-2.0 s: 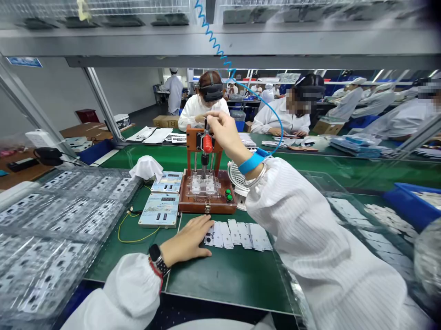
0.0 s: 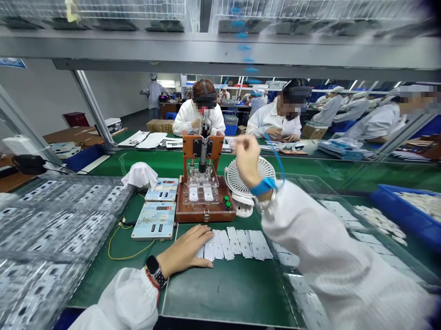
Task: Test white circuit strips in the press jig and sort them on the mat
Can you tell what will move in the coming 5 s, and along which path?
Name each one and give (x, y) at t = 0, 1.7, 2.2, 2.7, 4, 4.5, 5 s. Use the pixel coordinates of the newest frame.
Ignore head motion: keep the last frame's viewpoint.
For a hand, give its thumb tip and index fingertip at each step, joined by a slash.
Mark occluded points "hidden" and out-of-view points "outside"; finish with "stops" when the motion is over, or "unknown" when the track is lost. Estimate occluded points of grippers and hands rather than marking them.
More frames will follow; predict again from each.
white circuit strip: (201, 248) hidden hidden hidden (192, 190) (194, 194) (194, 193)
white circuit strip: (209, 247) hidden hidden hidden (210, 208) (209, 195) (208, 194)
right hand: (234, 147)/(226, 144) (293, 162)/(289, 159) (278, 168)/(281, 168) (278, 176)/(277, 177) (213, 221)/(205, 201) (209, 200)/(202, 189) (207, 197)/(204, 188)

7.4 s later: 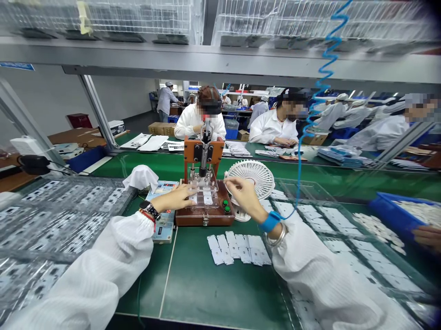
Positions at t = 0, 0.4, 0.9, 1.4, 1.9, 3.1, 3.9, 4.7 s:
red-handled press lever: (204, 118) (205, 117) (205, 116) (205, 116) (205, 113) (203, 154) stops
white circuit strip: (243, 248) (243, 248) (243, 248) (243, 248) (243, 248) (243, 248) (236, 246) (233, 248)
white circuit strip: (254, 250) (254, 250) (254, 250) (254, 250) (254, 250) (254, 250) hidden (243, 250)
left hand: (196, 202)/(201, 192) (196, 202)/(200, 193) (197, 202)/(199, 194) (197, 201)/(197, 186) (196, 202)/(199, 192) (161, 228)/(169, 198) (148, 231)/(162, 204) (212, 262)/(223, 240)
right hand: (228, 181)/(224, 181) (210, 112)/(209, 115) (202, 111)/(204, 113) (203, 109)/(205, 114) (203, 107)/(206, 113) (232, 189)/(218, 187) (237, 260)/(226, 236) (248, 247)/(232, 235)

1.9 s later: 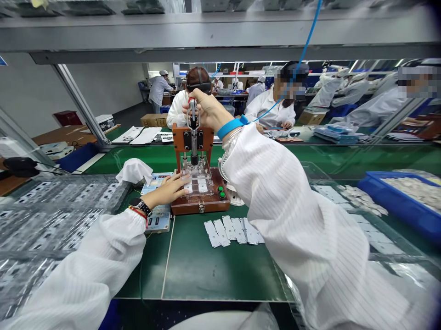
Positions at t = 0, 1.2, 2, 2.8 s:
red-handled press lever: (192, 98) (193, 143) stops
white circuit strip: (239, 231) (239, 231) (231, 229) (229, 232)
white circuit strip: (250, 232) (250, 232) hidden (239, 233)
left hand: (190, 191)/(193, 182) (158, 219)/(164, 190) (145, 223)/(157, 197) (209, 247)/(219, 225)
right hand: (187, 91)/(191, 97) (220, 175)/(205, 174) (233, 242)/(222, 221) (243, 230)/(228, 220)

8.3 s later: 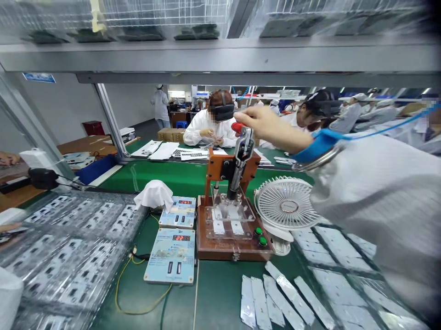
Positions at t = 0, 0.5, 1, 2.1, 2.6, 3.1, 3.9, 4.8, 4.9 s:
white circuit strip: hidden hidden hidden outside outside outside outside (256, 325) (252, 293)
white circuit strip: hidden hidden outside (256, 307) (264, 310) (264, 310) (229, 293) (268, 269) (269, 250)
white circuit strip with black patches: hidden hidden (153, 312) hidden hidden hidden hidden (215, 319) (215, 319)
white circuit strip: hidden hidden (155, 317) (231, 282) stops
right hand: (244, 106)/(239, 124) (247, 236)/(234, 229) (228, 236)/(221, 220) (343, 208)/(356, 209) (311, 190)/(315, 188) (298, 198)/(299, 196) outside/(228, 300) (267, 254)/(257, 244) (263, 236)/(257, 228)

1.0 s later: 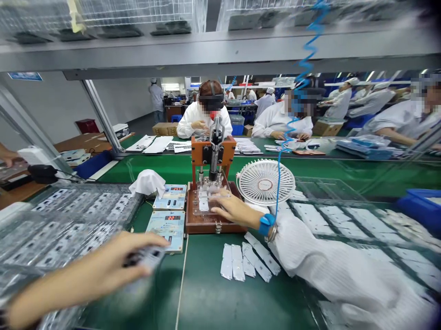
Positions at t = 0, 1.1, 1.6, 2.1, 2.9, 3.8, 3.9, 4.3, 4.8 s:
white circuit strip: (143, 261) (247, 269) (254, 259) (254, 259) (220, 287) (209, 252) (209, 234) (208, 205) (206, 203)
white circuit strip: (143, 261) (227, 258) (229, 256) (229, 256) (209, 253) (239, 231) (241, 218) (220, 201) (219, 202)
white circuit strip with black patches: (143, 261) hidden hidden hidden hidden (200, 275) stops
white circuit strip: (143, 261) (216, 249) stops
left hand: (144, 257)/(157, 237) (203, 286)/(214, 250) unknown
right hand: (210, 211)/(206, 199) (310, 183)/(321, 184) (289, 171)/(293, 169) (279, 180)/(280, 178) (213, 302)/(210, 260) (239, 221)/(233, 215) (238, 208)/(234, 203) (221, 192)/(217, 189) (218, 210)/(214, 199)

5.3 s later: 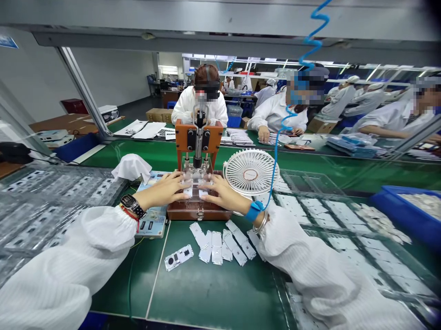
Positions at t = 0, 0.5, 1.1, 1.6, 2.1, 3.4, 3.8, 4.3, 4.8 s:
left hand: (190, 196)/(195, 185) (192, 197)/(199, 180) (192, 195)/(201, 182) (190, 195)/(196, 185) (167, 188)/(174, 181) (139, 219)/(151, 188) (141, 224)/(152, 188) (154, 237)/(160, 216) (184, 243)/(188, 223)
right hand: (201, 198)/(197, 188) (200, 198)/(197, 189) (199, 199)/(194, 185) (200, 195)/(196, 184) (230, 105)/(226, 105) (242, 214)/(234, 219) (250, 209)/(245, 213) (247, 228)/(241, 226) (237, 230)/(233, 225)

